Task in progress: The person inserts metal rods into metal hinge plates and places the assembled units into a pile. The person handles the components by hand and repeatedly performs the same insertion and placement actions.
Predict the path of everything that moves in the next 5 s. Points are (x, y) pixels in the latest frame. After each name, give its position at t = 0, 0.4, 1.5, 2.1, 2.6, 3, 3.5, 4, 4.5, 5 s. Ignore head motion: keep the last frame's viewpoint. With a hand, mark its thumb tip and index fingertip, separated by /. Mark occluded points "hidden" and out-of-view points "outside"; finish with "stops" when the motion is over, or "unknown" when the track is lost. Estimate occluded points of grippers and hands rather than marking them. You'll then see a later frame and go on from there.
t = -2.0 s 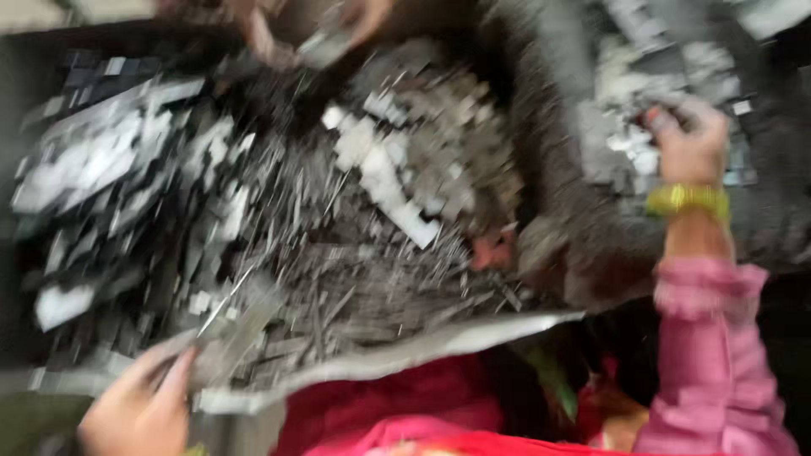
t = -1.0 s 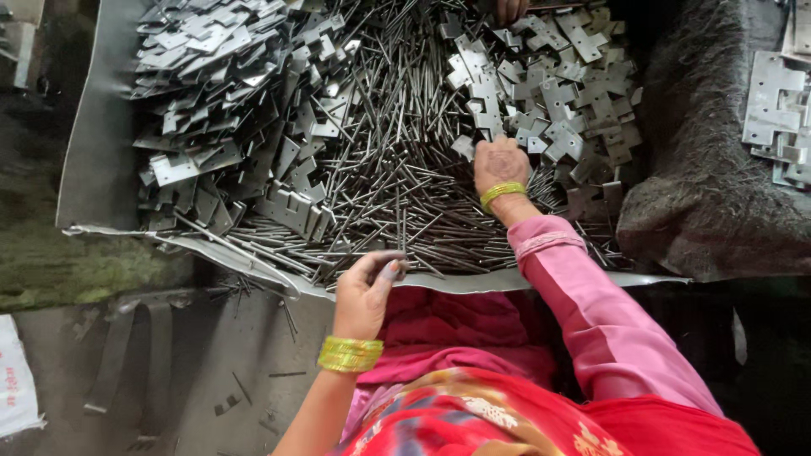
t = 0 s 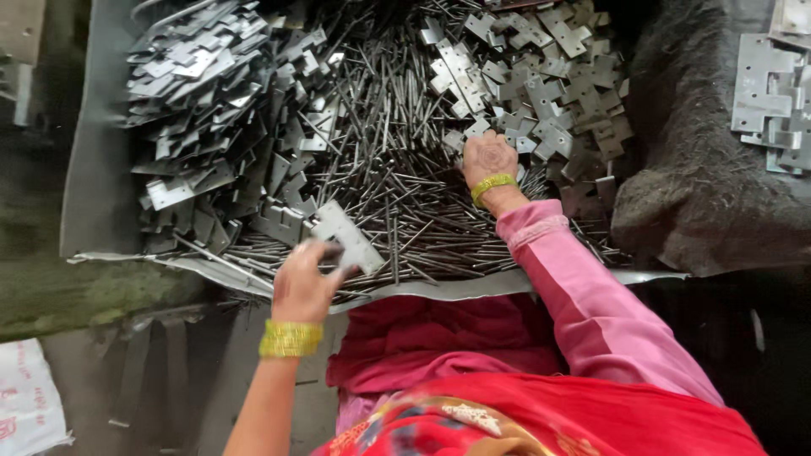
notched steel hinge plate: (466, 134) (485, 128) (571, 293) (419, 339) (665, 108) (792, 16) (790, 111) stops
notched steel hinge plate: (348, 238) (351, 257) (556, 320) (387, 366) (686, 99) outside hidden hidden hidden hidden
notched steel hinge plate: hidden hidden hidden hidden (292, 233) (284, 274) (473, 324) (502, 166) outside (576, 304)
thin metal rod: hidden hidden hidden hidden hidden hidden hidden hidden (706, 191) (530, 290)
notched steel hinge plate: hidden hidden hidden hidden hidden hidden hidden hidden (490, 147) (441, 202)
left hand: (354, 265)/(341, 249) (366, 275)/(352, 257) (540, 299)/(544, 285) (403, 330)/(404, 312) (332, 246)/(302, 215) (294, 287)/(272, 256) (450, 305)/(443, 279) (394, 316)/(393, 303) (538, 164)/(535, 162) (448, 206)/(446, 195)
right hand: (466, 153)/(475, 149) (492, 146)/(493, 149) (597, 267)/(565, 256) (450, 318)/(435, 289) (668, 136)/(704, 132) outside (502, 261)/(470, 238) (506, 179)/(517, 176) (758, 213)/(796, 213) (566, 258)/(547, 249)

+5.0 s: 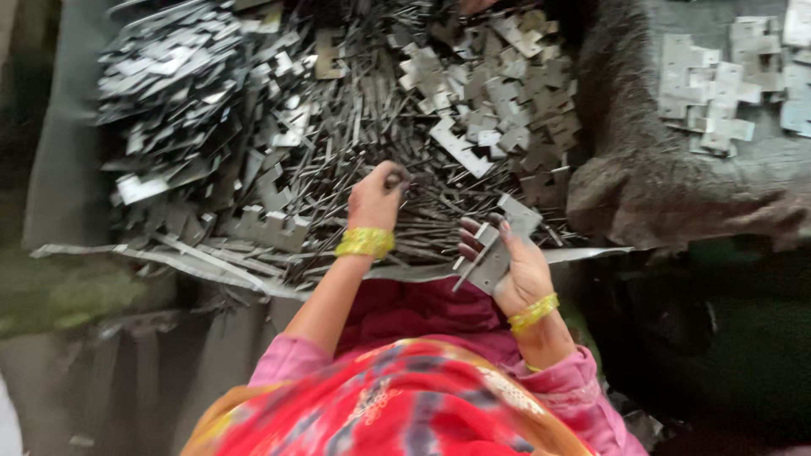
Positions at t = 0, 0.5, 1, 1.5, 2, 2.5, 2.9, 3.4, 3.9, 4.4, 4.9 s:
notched steel hinge plate: (502, 243) (450, 264) (461, 253) (502, 170) (686, 43) (676, 45) (676, 45) hidden hidden hidden hidden
thin metal rod: (479, 257) (456, 253) (450, 240) hidden hidden hidden hidden hidden hidden hidden hidden
notched steel hinge plate: (398, 185) (398, 239) (448, 245) (507, 173) (694, 46) hidden hidden hidden hidden hidden hidden
notched steel hinge plate: (460, 146) (460, 146) (460, 146) (452, 163) (446, 197) (428, 237) (452, 147) (581, 110) (520, 236) (382, 259) (397, 291)
thin metal rod: hidden hidden hidden hidden hidden hidden hidden (514, 117) (514, 238) (374, 262) hidden
notched steel hinge plate: hidden hidden hidden hidden hidden hidden hidden (462, 129) (442, 148) (363, 258) (395, 284)
left hand: (404, 189)/(402, 179) (385, 242)/(384, 227) (449, 263)/(442, 243) (443, 165)/(452, 147) (415, 204)/(410, 200) (418, 234)/(406, 234) (375, 223)/(372, 208) (473, 161)/(467, 154) (451, 154)/(446, 144) (359, 247)/(334, 225) (371, 286)/(376, 273)
right hand: (507, 225)/(491, 219) (452, 237)/(447, 233) (461, 240)/(453, 227) (524, 185)/(526, 170) (687, 52)/(727, 54) (441, 244)/(446, 196) (440, 157)/(451, 159) (553, 117)/(564, 119) (515, 217)/(513, 205) (386, 232)/(374, 225) (413, 296)/(404, 278)

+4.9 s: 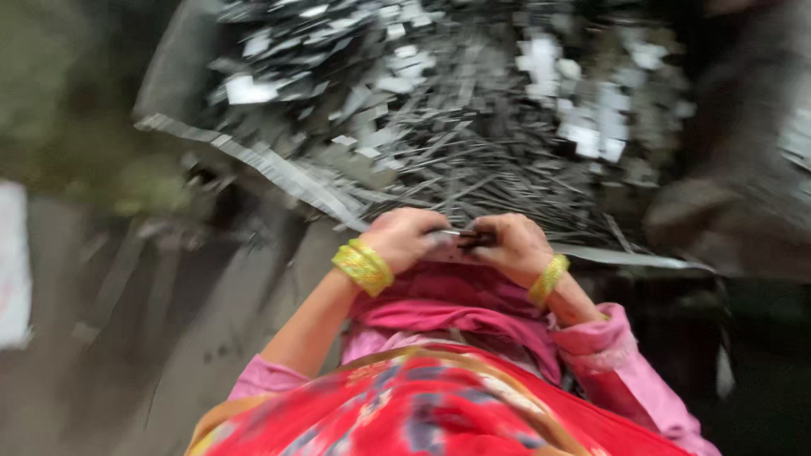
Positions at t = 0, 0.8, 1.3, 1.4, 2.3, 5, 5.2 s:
notched steel hinge plate: (459, 243) (775, 72) (750, 90) (750, 90) (750, 90) hidden hidden
notched steel hinge plate: (456, 237) (785, 66) hidden hidden hidden hidden hidden
notched steel hinge plate: hidden (440, 115) (557, 144) (551, 112) (800, 95) (794, 8) (805, 34)
notched steel hinge plate: hidden hidden hidden hidden hidden (387, 126) (517, 137)
left hand: (434, 234)/(438, 224) (371, 154)/(372, 128) (437, 235)/(432, 224) (410, 231)/(408, 222) (547, 137)/(550, 119) (383, 122)/(376, 112) (506, 131)/(498, 129)
right hand: (472, 252)/(465, 233) (766, 55)/(799, 56) (562, 126)/(548, 124) (526, 113)/(532, 111) (745, 131)/(774, 127) (744, 42)/(771, 41) (587, 136)/(560, 127)

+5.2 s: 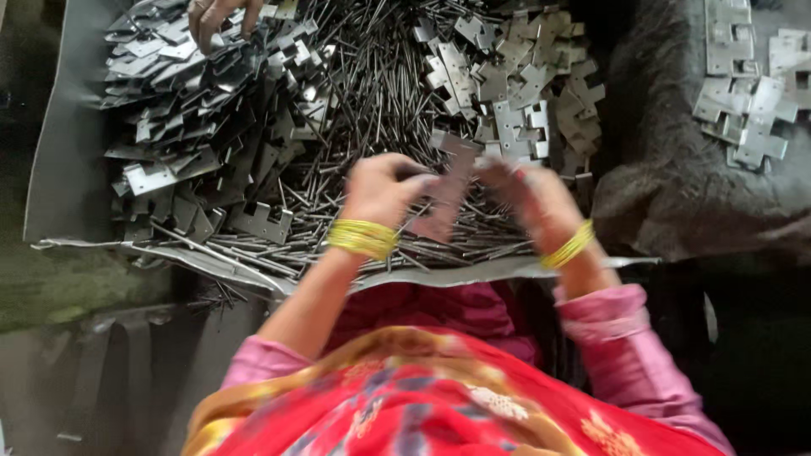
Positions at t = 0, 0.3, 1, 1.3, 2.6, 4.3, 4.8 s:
notched steel hinge plate: (446, 185) (487, 208) (501, 194) (571, 222) (483, 258) (727, 40) hidden
thin metal rod: hidden hidden hidden (572, 207) (472, 250) hidden hidden
notched steel hinge plate: hidden hidden hidden hidden hidden (356, 203) (494, 163)
left hand: (433, 182)/(428, 179) (394, 225)/(391, 220) (448, 185)/(443, 182) (483, 165)/(485, 160) (472, 235)/(460, 212) (351, 178)/(347, 179) (395, 211)/(384, 211)
right hand: (527, 165)/(502, 158) (511, 175)/(490, 167) (506, 194)/(504, 195) (588, 198)/(568, 191) (492, 234)/(476, 225) (703, 34)/(738, 19) (494, 167)/(487, 138)

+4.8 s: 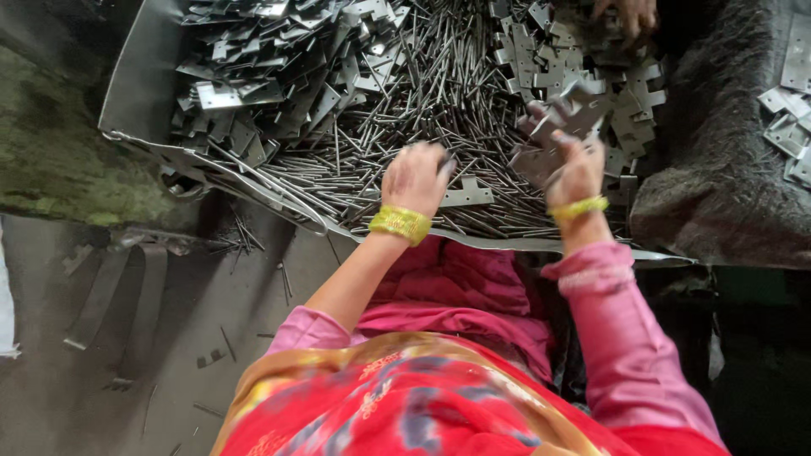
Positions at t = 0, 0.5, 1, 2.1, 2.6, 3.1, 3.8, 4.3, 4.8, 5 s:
notched steel hinge plate: (560, 133) (494, 144) (583, 212) (459, 216) (534, 163) (528, 180) (536, 182) (762, 42) hidden hidden
notched steel hinge plate: (464, 194) (460, 196) (443, 167) (443, 213) (532, 150) (525, 168) (554, 176) (774, 38) hidden hidden
notched steel hinge plate: hidden hidden hidden hidden hidden hidden (380, 158) (381, 158) (402, 141) (401, 136)
notched steel hinge plate: hidden hidden hidden hidden hidden hidden (360, 162) (358, 157) (382, 144) (371, 141)
left hand: (454, 163)/(442, 162) (427, 198)/(430, 193) (437, 175)/(436, 179) (431, 229)/(434, 214) (291, 129)/(247, 117) (283, 115)/(278, 114) (400, 186)/(397, 181) (403, 197)/(395, 177) (422, 177)/(422, 172) (420, 150)/(419, 155)
right hand: (559, 137)/(558, 108) (508, 164)/(512, 157) (580, 187)/(573, 186) (479, 188)/(482, 155) (532, 169)/(539, 160) (519, 180)/(525, 170) (542, 201)/(549, 187) (737, 66)/(797, 67) unknown

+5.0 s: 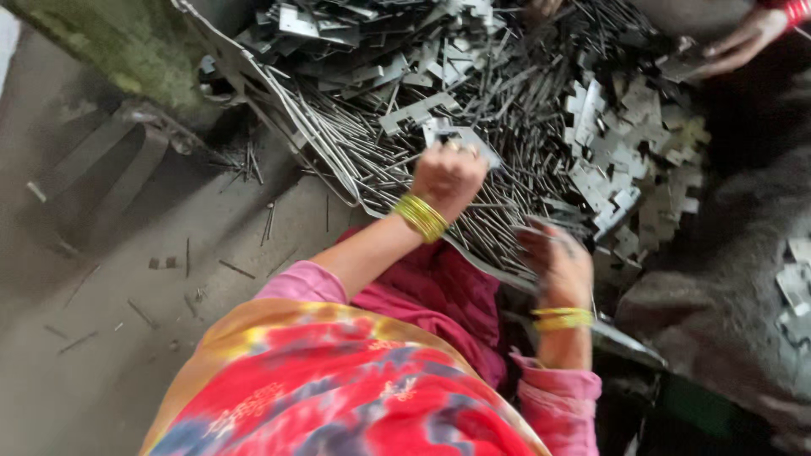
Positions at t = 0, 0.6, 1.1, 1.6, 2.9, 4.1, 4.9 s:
notched steel hinge plate: (469, 146) (596, 188) (467, 217) (613, 297) (484, 269) outside outside
notched steel hinge plate: hidden (444, 173) (444, 173) (444, 173) (444, 173) (594, 249) (622, 235)
notched steel hinge plate: (438, 137) (432, 157) stops
left hand: (480, 167)/(477, 172) (422, 248)/(428, 236) (444, 235)/(450, 229) (600, 197)/(600, 190) (472, 257)/(479, 235) (532, 276)/(594, 249) (552, 193)/(560, 186)
right hand: (559, 228)/(540, 223) (576, 194)/(594, 174) (486, 226)/(483, 218) (621, 288)/(601, 277) (498, 285)/(502, 266) (597, 241)/(563, 230) (599, 230)/(613, 228)

